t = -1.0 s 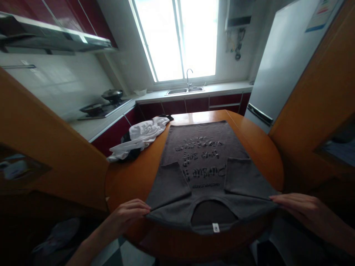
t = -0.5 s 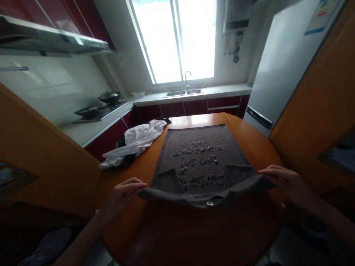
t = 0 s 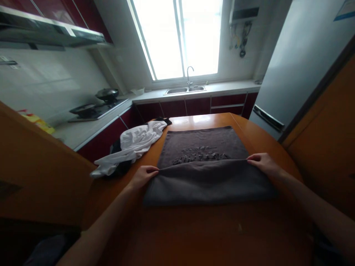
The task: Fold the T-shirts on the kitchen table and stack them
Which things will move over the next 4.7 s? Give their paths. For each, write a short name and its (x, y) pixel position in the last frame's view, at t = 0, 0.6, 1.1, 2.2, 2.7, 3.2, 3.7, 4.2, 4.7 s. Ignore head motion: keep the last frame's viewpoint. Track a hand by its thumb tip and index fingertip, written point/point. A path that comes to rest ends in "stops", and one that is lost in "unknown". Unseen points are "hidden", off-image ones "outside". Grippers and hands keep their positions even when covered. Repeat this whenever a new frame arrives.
left hand: (159, 171)/(160, 171) (161, 160)/(160, 159) (168, 156)/(167, 151) (206, 175)/(206, 163) (179, 170)/(177, 161) (178, 176)/(177, 164) (200, 200)/(204, 182) (201, 207)/(206, 189) (167, 180)/(168, 167)
right hand: (247, 160)/(247, 161) (245, 152)/(245, 152) (237, 151)/(238, 148) (209, 170)/(209, 159) (230, 163)/(232, 154) (242, 169)/(242, 159) (221, 189)/(218, 174) (219, 190)/(218, 173) (236, 178)/(239, 168)

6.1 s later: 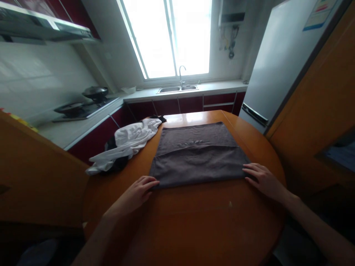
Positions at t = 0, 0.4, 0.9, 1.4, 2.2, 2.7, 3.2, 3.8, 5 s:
dark gray T-shirt: (197, 154) (197, 154) (198, 155) (194, 174) (189, 194) (190, 174) stops
left hand: (149, 191)/(160, 183) (148, 187)/(161, 180) (151, 186)/(157, 183) (125, 221)/(134, 216) (89, 232)/(95, 228) (138, 159)/(139, 159) (145, 156)/(145, 157) (150, 154)/(150, 148) (190, 162)/(189, 153)
right hand: (246, 177)/(241, 170) (254, 174)/(242, 169) (253, 173)/(245, 170) (268, 196)/(259, 193) (282, 195)/(274, 189) (230, 144)/(230, 142) (224, 143)/(224, 142) (219, 143)/(221, 139) (223, 146)/(226, 139)

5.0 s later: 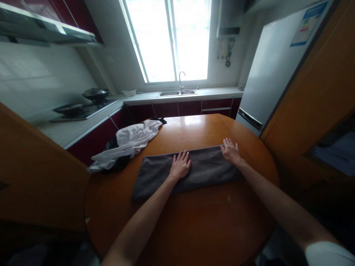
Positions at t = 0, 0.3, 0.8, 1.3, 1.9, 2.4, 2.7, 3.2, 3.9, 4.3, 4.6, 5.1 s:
left hand: (190, 161)/(189, 153) (173, 157)/(173, 151) (146, 158)/(145, 158) (169, 158)/(169, 151) (186, 163)/(184, 155) (192, 169)/(192, 159) (194, 174)/(194, 163) (167, 172)/(165, 163) (188, 162)/(186, 154) (192, 163)/(189, 155) (192, 163)/(189, 155) unknown
right hand: (222, 146)/(224, 140) (223, 145)/(223, 143) (223, 142)/(223, 144) (211, 147)/(211, 143) (210, 153)/(210, 145) (201, 165)/(200, 155) (196, 174)/(195, 163) (196, 174)/(195, 163) (196, 174)/(195, 162) (197, 171)/(196, 162) (195, 163)/(195, 154) (211, 155)/(213, 147)

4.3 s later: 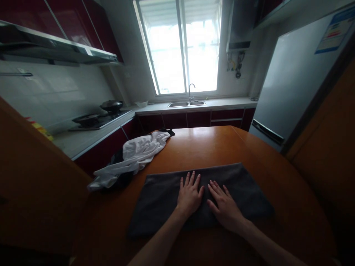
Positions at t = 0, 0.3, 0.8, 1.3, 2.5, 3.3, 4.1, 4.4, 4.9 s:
right hand: (209, 199)/(208, 185) (207, 187)/(206, 174) (226, 177)/(228, 166) (226, 177)/(229, 166) (226, 176)/(229, 166) (250, 169)/(249, 165) (246, 178)/(245, 177) (247, 176)/(243, 170) (240, 168)/(236, 161)

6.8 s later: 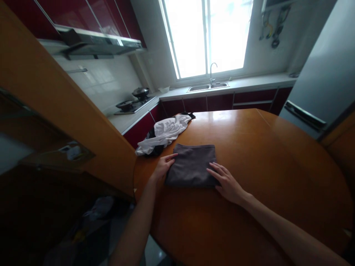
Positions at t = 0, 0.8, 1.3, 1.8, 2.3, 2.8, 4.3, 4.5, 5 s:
left hand: (177, 159)/(178, 153) (174, 159)/(175, 153) (173, 160)/(176, 152) (172, 160)/(174, 152) (184, 156)/(184, 149) (184, 156)/(184, 148) (184, 156)/(184, 148) (183, 154)/(183, 147) (173, 153)/(172, 155)
right hand: (221, 186)/(207, 169) (217, 185)/(204, 174) (217, 184)/(204, 175) (217, 185)/(204, 175) (214, 187)/(205, 175) (194, 150)/(199, 142) (213, 187)/(214, 182) (213, 186)/(213, 184) (220, 175)/(219, 178)

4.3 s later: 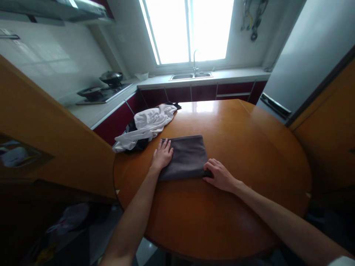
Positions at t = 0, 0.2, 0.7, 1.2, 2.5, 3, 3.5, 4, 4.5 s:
dark gray T-shirt: (185, 157) (185, 157) (185, 157) (181, 158) (249, 133) (270, 125) (271, 127) stops
left hand: (173, 149)/(172, 141) (171, 147)/(170, 140) (160, 146)/(159, 149) (160, 149)/(159, 149) (225, 128)/(223, 130) (245, 120)/(242, 123) unknown
right hand: (206, 176)/(206, 172) (205, 175)/(205, 173) (211, 164)/(210, 167) (208, 161)/(207, 163) (272, 136)/(270, 134) (280, 136)/(282, 130) (289, 135)/(288, 130) (227, 138)/(225, 132) (208, 144)/(208, 138)

